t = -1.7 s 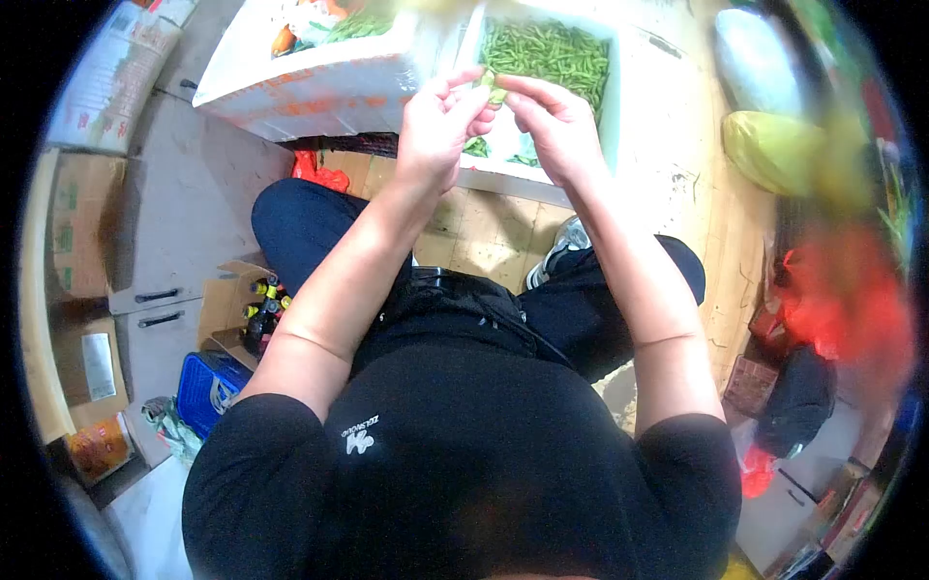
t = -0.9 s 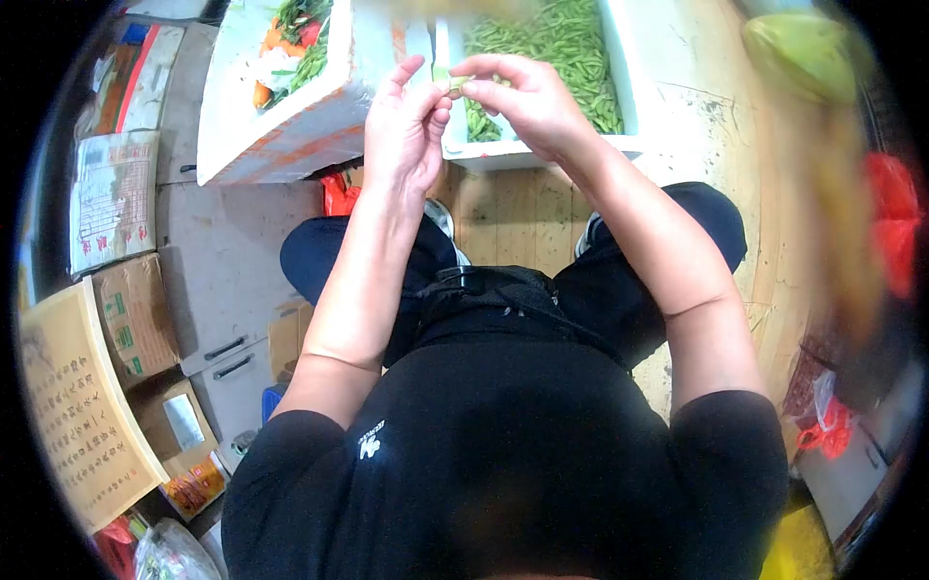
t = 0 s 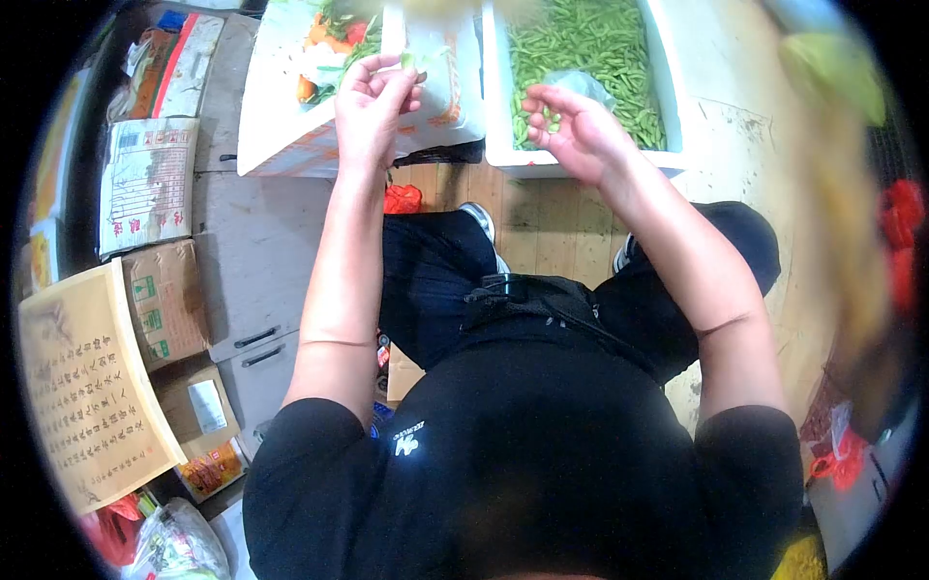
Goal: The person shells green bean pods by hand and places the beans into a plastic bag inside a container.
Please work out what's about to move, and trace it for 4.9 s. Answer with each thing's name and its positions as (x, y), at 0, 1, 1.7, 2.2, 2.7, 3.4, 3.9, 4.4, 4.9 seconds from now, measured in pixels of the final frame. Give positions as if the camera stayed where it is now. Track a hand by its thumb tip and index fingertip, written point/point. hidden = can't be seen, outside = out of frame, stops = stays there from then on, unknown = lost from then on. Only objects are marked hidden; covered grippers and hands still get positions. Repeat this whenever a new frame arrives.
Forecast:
green bean pod: (411, 65) (364, 55) hidden hidden hidden hidden hidden hidden hidden
green bean pod: hidden hidden (543, 79) (473, 66) (408, 185) (303, 169) (369, 148) (467, 114) (524, 59)
left hand: (412, 71)/(401, 59) (343, 49)/(360, 33) (540, 87)/(534, 71) (460, 66)/(468, 60) (397, 188)/(405, 172) (307, 186)/(304, 162) (375, 163)/(376, 138) (468, 128)/(472, 114) (509, 66)/(519, 62)
right hand: (546, 94)/(529, 89) (552, 90)/(533, 79) (559, 80)/(551, 74) (566, 111)/(565, 107) (362, 63)/(371, 56) (306, 171)/(303, 153) (371, 148)/(360, 137) (476, 103)/(453, 102) (543, 42)/(507, 46)

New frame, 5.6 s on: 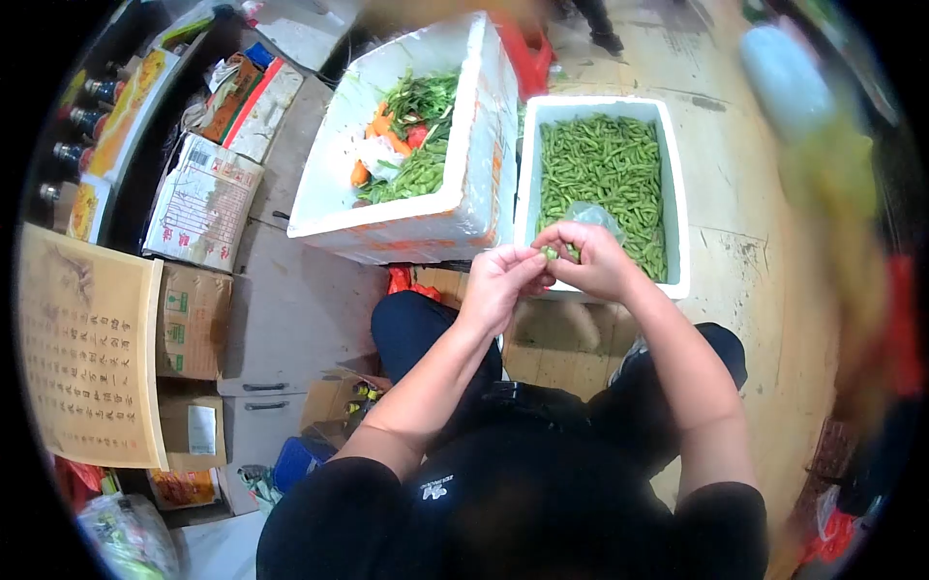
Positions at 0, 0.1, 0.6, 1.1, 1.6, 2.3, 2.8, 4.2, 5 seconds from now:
clear plastic bag: (592, 220) (592, 220) (592, 220) (592, 220) (600, 223) (608, 223) (576, 216) (561, 244) (569, 250)
shelled green beans: (572, 251) (565, 259) (624, 228) (669, 204) hidden hidden (634, 225) hidden hidden
left hand: (541, 256)/(543, 260) (535, 261)/(539, 264) (534, 249)/(535, 251) (494, 203)/(500, 187) (604, 263)/(612, 254) (587, 223)/(587, 224) (571, 241)/(575, 243) (522, 303)/(524, 306) (523, 290)/(517, 294)
right hand: (550, 264)/(539, 248) (546, 266)/(533, 254) (569, 228)/(553, 223) (675, 186)/(664, 179) (781, 159)/(776, 146) (752, 156)/(743, 146) (634, 207)/(626, 205) (604, 200)/(603, 200) (613, 203)/(607, 194)

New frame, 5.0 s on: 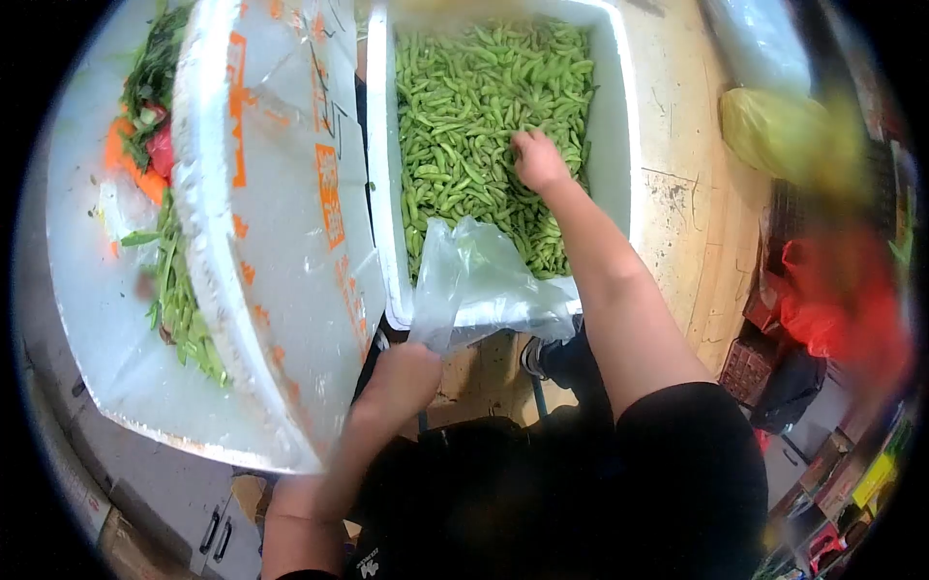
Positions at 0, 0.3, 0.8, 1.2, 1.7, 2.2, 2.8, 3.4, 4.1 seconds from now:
clear plastic bag: (479, 283) (483, 298) (509, 438) (493, 524) stops
handful of green bean pods: hidden (548, 182) (594, 276) (485, 482) (482, 513) (459, 554) hidden hidden hidden
left hand: (427, 374)/(420, 376) (428, 379)/(414, 379) (468, 442)/(449, 421) (469, 450)/(525, 449) (488, 513)/(509, 489) (476, 561)/(481, 543) (515, 549)/(509, 536) (517, 557)/(517, 542) (499, 558)/(506, 543)
right hand: (526, 160)/(516, 144) (534, 190)/(535, 181) (583, 275)/(586, 249) (489, 515)/(485, 510) (524, 532)/(510, 537) (515, 563)/(508, 550) (533, 552)/(520, 536) (524, 558)/(513, 545) (511, 576)/(482, 555)

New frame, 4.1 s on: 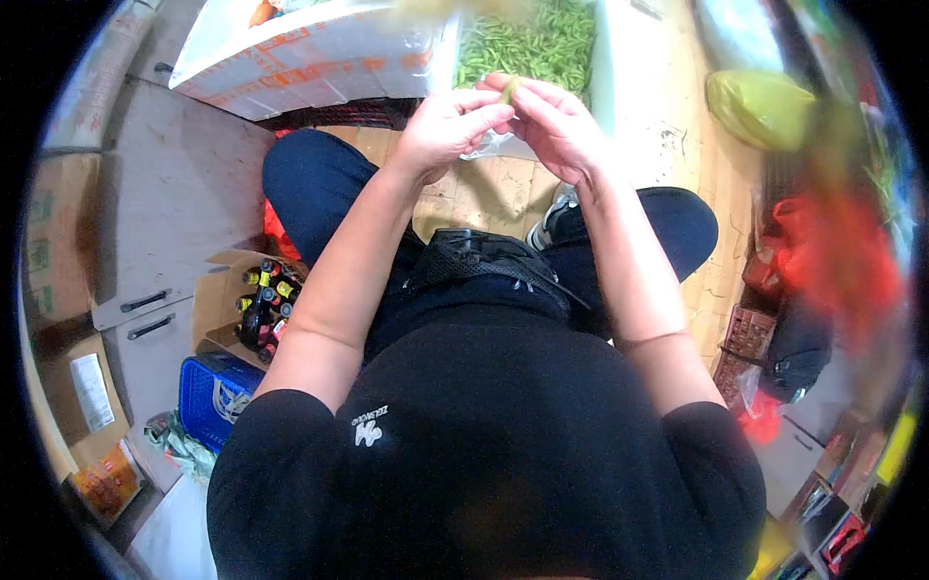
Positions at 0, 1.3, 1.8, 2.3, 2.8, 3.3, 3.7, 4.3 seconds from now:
green bean pod: (508, 91) (495, 100) (467, 97) (491, 110) (495, 103) (496, 103) (498, 91) (486, 100)
handful of green bean pods: hidden (469, 155) (445, 147) (457, 155) (456, 128) (455, 128) (453, 118) (453, 119)
left hand: (507, 107)/(513, 113) (492, 110)/(501, 115) (459, 105)/(476, 105) (480, 104)/(483, 98) (497, 118)/(496, 97) (501, 119)/(500, 104) (498, 108)/(499, 92) (497, 111)/(494, 100)
right hand: (519, 88)/(492, 87) (502, 97)/(498, 86) (530, 102)/(535, 89) (497, 118)/(498, 91) (507, 105)/(502, 90) (512, 96)/(491, 86) (517, 88)/(499, 71) (502, 89)/(479, 78)

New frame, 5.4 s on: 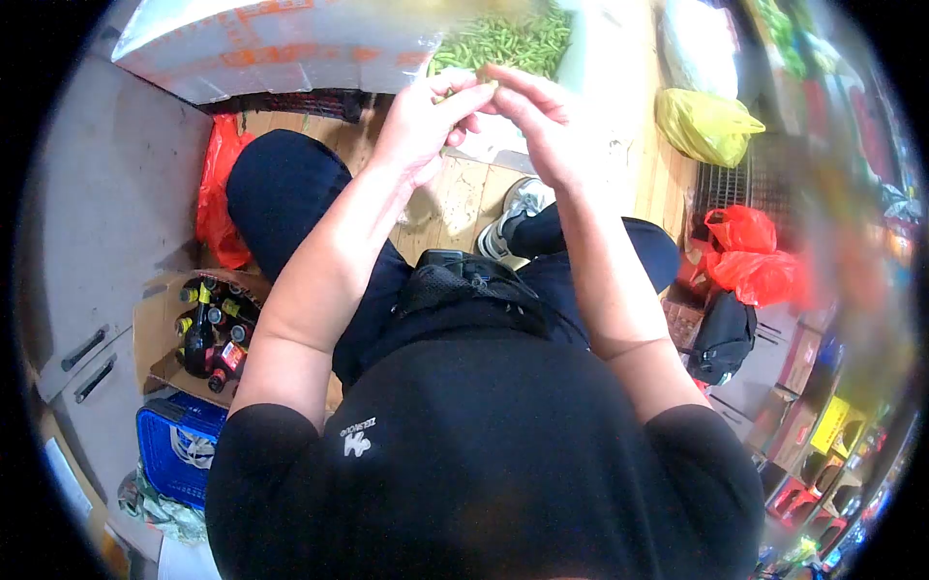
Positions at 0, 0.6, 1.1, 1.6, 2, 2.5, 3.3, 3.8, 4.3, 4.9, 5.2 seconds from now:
green bean pod: (486, 84) (514, 99) outside hidden hidden hidden hidden hidden hidden hidden hidden
green bean pod: hidden hidden hidden (529, 12) (535, 36) (576, 56) (558, 26) (547, 9) (573, 44) (550, 37) (556, 30)
handful of green bean pods: hidden hidden hidden (493, 53) (500, 72) (509, 93) hidden hidden (526, 80) (506, 77) (512, 81)
left hand: (484, 90)/(487, 88) (503, 107)/(502, 110) outside (547, 21)/outside (556, 51)/(560, 10) (562, 50)/(563, 57) (533, 26)/(536, 31) (546, 21)/(540, 15) (568, 39)/(568, 44) (547, 35)/(549, 39) (555, 30)/(557, 36)
right hand: (502, 93)/(493, 67) (516, 105)/(519, 93) (558, 132)/(550, 121) (599, 78)/(583, 57) (559, 46)/(548, 33) (591, 58)/(596, 56) outside (562, 14)/outside (577, 55)/(580, 33) (556, 49)/(555, 36) (560, 43)/(558, 28)

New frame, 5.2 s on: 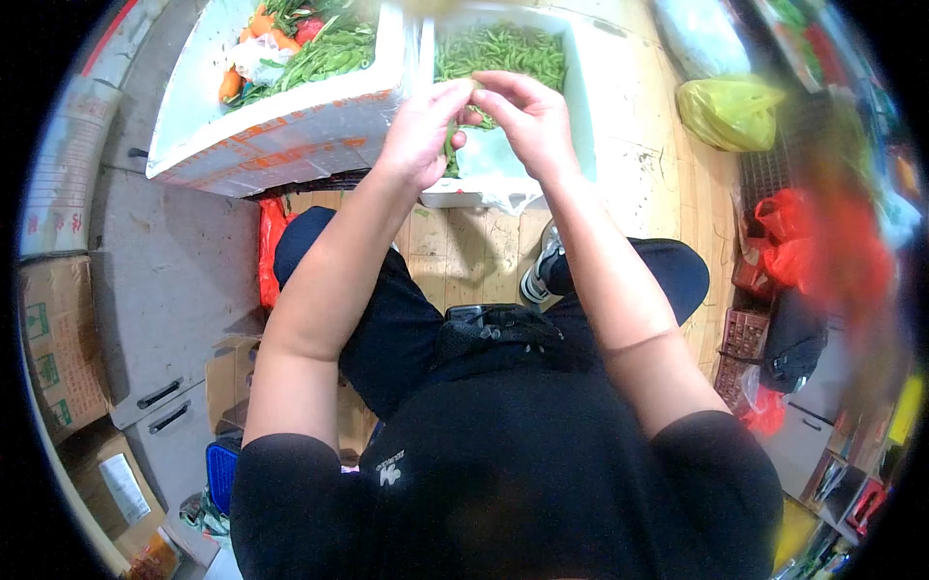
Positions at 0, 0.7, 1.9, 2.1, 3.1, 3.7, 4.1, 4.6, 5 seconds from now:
green bean pod: (473, 84) (496, 102) (502, 107) (497, 101) (507, 137) (526, 157) (523, 147) (481, 86) hidden
handful of green bean pods: (450, 148) hidden hidden hidden (451, 175) (468, 190) (457, 170) (444, 146) (339, 100)
left hand: (469, 86)/(481, 87) (497, 118)/(496, 103) (499, 123)/(500, 117) (498, 118)/(496, 114) (499, 142)/(500, 153) (516, 161)/(514, 175) (513, 153)/(512, 166) (469, 97)/(483, 105) (316, 51)/(341, 47)
right hand: (479, 96)/(477, 80) (509, 105)/(499, 95) (514, 105)/(507, 94) (511, 98)/(503, 89) (512, 154)/(504, 127) (522, 166)/(516, 156) (522, 152)/(510, 147) (557, 138)/(535, 131) (545, 144)/(526, 139)

